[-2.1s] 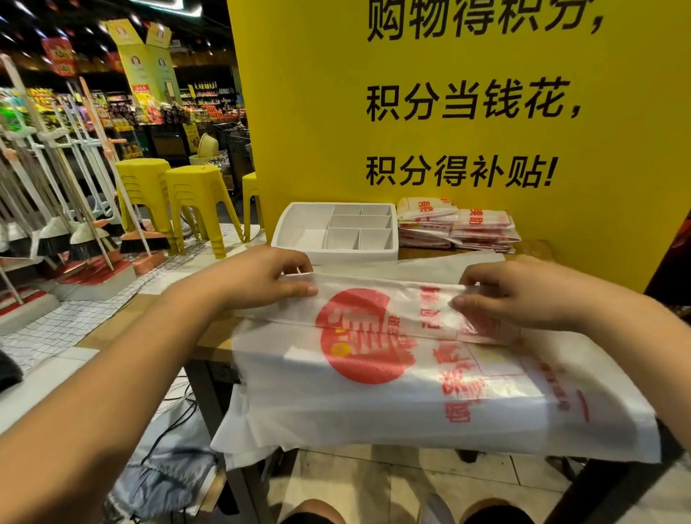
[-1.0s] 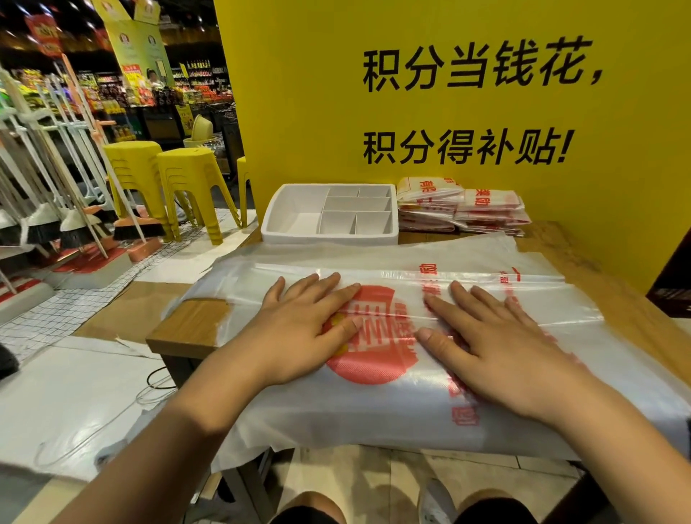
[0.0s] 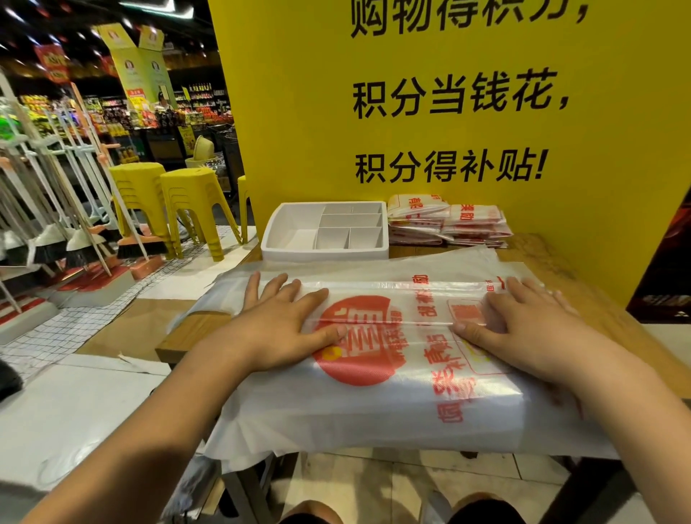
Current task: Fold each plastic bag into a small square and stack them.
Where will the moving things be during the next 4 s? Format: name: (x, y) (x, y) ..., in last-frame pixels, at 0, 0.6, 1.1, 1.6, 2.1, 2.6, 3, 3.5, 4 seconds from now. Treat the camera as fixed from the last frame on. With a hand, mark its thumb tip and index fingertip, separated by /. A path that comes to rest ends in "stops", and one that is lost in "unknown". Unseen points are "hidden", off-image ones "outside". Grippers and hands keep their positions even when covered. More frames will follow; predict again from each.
white plastic bag with red print: (389, 303) (386, 297) (386, 293) (393, 303) (389, 302) (388, 301) (396, 277) (349, 312) (375, 363)
left hand: (344, 328)/(330, 287) (315, 296)/(324, 295) (319, 278)/(325, 255) (367, 319)/(375, 286) (315, 317)/(309, 284) (317, 320)/(325, 289) (303, 289)/(320, 278) (340, 352)/(329, 312) (367, 405)/(371, 374)
right hand: (453, 319)/(475, 287) (452, 306)/(442, 301) (439, 280)/(441, 246) (379, 312)/(372, 280) (459, 312)/(462, 284) (435, 320)/(422, 287) (466, 258)/(464, 268) (371, 210)/(361, 186) (430, 468)/(412, 421)

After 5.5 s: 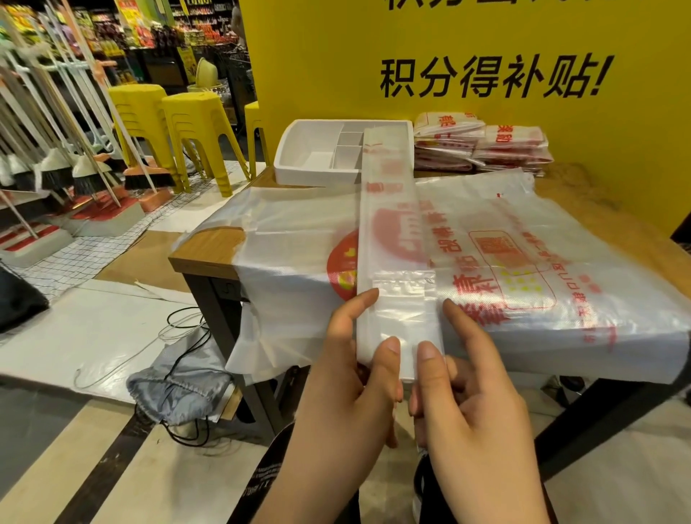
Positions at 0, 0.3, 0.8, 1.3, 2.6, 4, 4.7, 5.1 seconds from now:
white plastic bag with red print: (394, 259) (399, 253) (394, 235) (388, 208) (384, 213) (395, 240) (401, 230) (401, 236)
left hand: (400, 339)/(389, 290) (382, 365)/(385, 288) (365, 307)/(394, 279) (374, 274)/(388, 255) (380, 247)/(371, 234) (359, 276)/(377, 260) (375, 231)/(373, 202) (393, 243)/(384, 231)
right hand: (423, 350)/(441, 292) (431, 346)/(440, 297) (426, 378)/(447, 270) (415, 264)/(402, 257) (396, 243)/(385, 208) (421, 275)/(403, 267) (416, 241)/(420, 209) (414, 244)/(408, 215)

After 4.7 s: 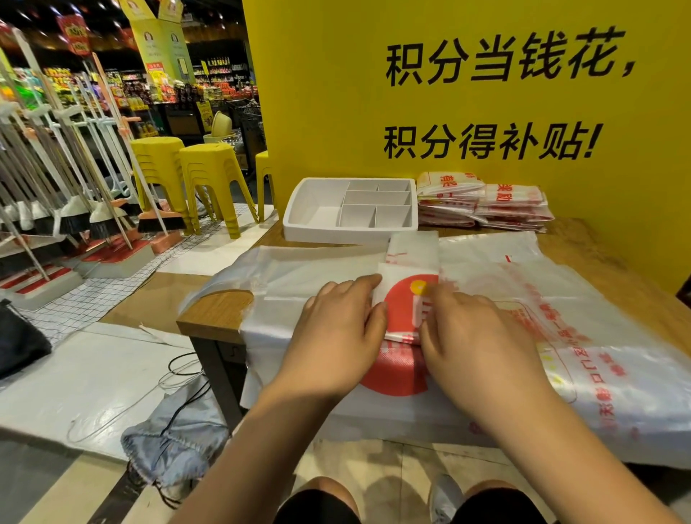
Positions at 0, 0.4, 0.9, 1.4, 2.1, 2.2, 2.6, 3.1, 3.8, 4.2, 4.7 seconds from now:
white plastic bag with red print: (408, 297) (408, 301) (417, 301) (439, 321) (436, 316) (436, 313) (434, 302) (420, 295) (420, 300) (423, 301) (424, 295)
left hand: (382, 298)/(380, 268) (401, 310)/(391, 294) (401, 339)/(395, 292) (432, 363)/(421, 323) (376, 341)/(407, 318) (376, 339)/(411, 316) (385, 326)/(399, 315) (398, 286)/(398, 264) (413, 305)/(407, 279) (397, 291)/(421, 273) (419, 294)/(420, 268)
right hand: (424, 310)/(426, 275) (421, 312)/(414, 279) (428, 337)/(419, 283) (438, 290)/(428, 271) (454, 350)/(441, 333) (449, 347)/(444, 334) (445, 332)/(439, 319) (442, 290)/(450, 278) (430, 301)/(416, 266) (438, 289)/(427, 270) (435, 296)/(422, 271)

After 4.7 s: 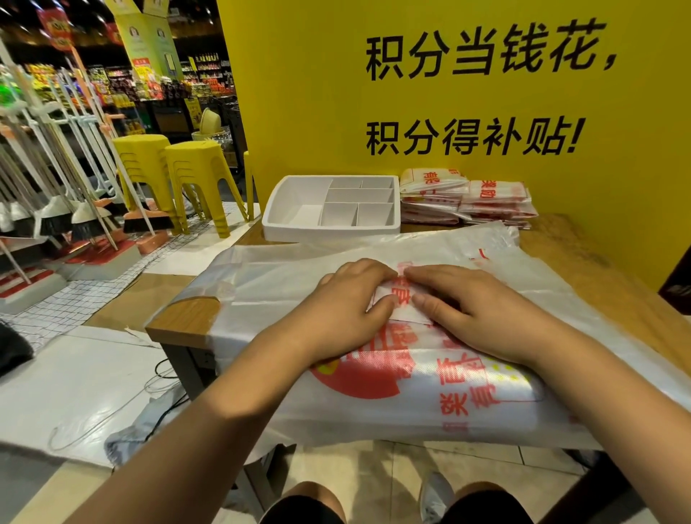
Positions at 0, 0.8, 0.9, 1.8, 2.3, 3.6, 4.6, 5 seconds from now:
white plastic bag with red print: (402, 296) (393, 291) (395, 284) (514, 178) (495, 182) stops
white plastic bag with red print: (426, 346) (426, 346) (426, 346) (426, 346) (426, 346) (425, 299) (423, 301) (362, 285)
left hand: (397, 295)/(399, 267) (372, 294)/(371, 257) (372, 287)/(373, 249) (423, 300)/(414, 264) (426, 296)/(417, 261) (334, 416)/(363, 332) (279, 357)/(310, 343) (283, 355)/(279, 296)
right hand: (413, 297)/(402, 270) (418, 314)/(411, 256) (420, 307)/(415, 246) (531, 173)/(548, 167) (524, 166)/(531, 176) (444, 455)/(420, 332) (485, 382)/(447, 358) (368, 278)/(361, 275)

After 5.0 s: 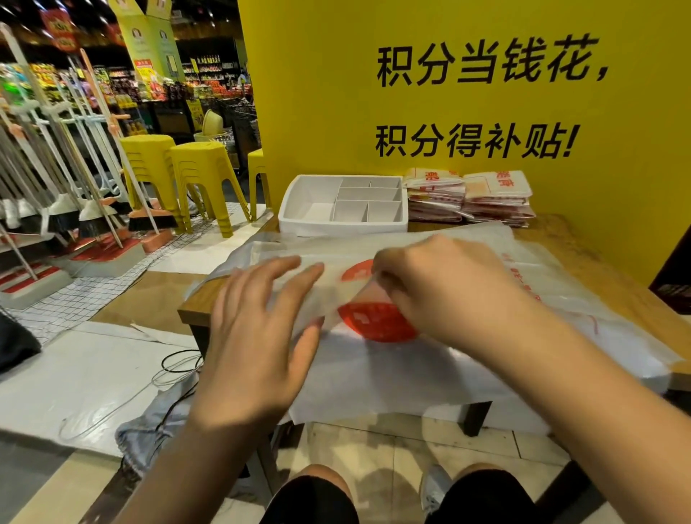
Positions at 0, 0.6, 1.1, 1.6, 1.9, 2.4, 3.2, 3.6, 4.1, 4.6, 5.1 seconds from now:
white plastic bag with red print: (373, 276) (411, 127) (404, 276) (408, 276) (408, 282) (404, 281) (401, 277) (401, 276) (402, 273) (404, 271) (402, 261)
left hand: (312, 328)/(308, 276) (451, 302)/(419, 218) (327, 345)/(348, 306) (366, 315)/(372, 314) (349, 300)/(352, 267) (331, 290)/(341, 268) (315, 303)/(317, 271) (386, 312)/(384, 272) (340, 308)/(336, 269) (313, 297)/(349, 272) (336, 256)/(336, 261)
right hand: (387, 261)/(379, 259) (538, 67)/(537, 47) (486, 305)/(461, 323) (493, 345)/(490, 264) (493, 293)/(495, 270) (498, 297)/(484, 274) (451, 317)/(432, 281) (450, 316)/(428, 280) (514, 313)/(491, 278) (464, 308)/(448, 272) (459, 266)/(461, 266)

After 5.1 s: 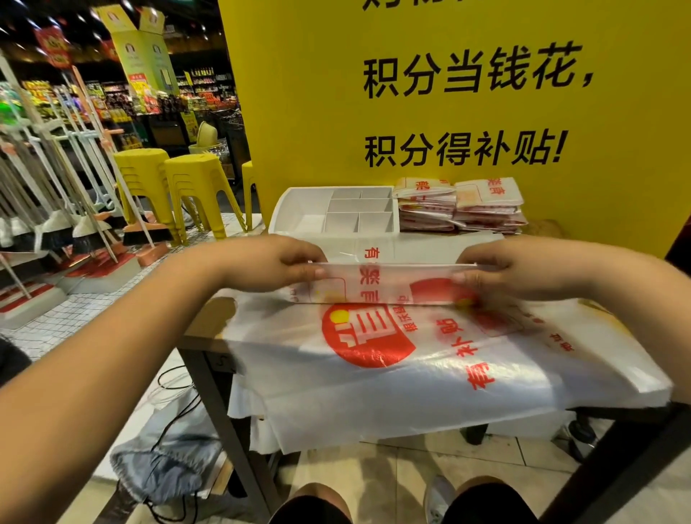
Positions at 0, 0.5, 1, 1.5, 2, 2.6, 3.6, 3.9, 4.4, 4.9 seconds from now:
white plastic bag with red print: (394, 274) (394, 267) (390, 267) (396, 269) (410, 267) (412, 270) (407, 277) (399, 291) (400, 300) (397, 297)
stack of flat plastic bags with red print: (421, 344) (421, 344) (421, 344) (421, 344) (423, 336) (417, 332) (398, 342) (404, 352) stops
left hand: (325, 273)/(326, 277) (333, 261)/(331, 254) (334, 276)/(326, 253) (324, 281)/(312, 252) (340, 333)/(332, 299) (364, 351)/(356, 311) (311, 378)/(328, 323) (309, 414)/(357, 334) (352, 342)/(367, 294) (339, 311)/(359, 281)
right hand: (450, 280)/(453, 279) (446, 264)/(450, 254) (407, 283)/(399, 260) (456, 281)/(454, 259) (469, 281)/(463, 257) (465, 292)/(442, 268) (423, 298)/(429, 294) (417, 316)/(420, 301) (423, 334)/(416, 300) (427, 318)/(413, 291)

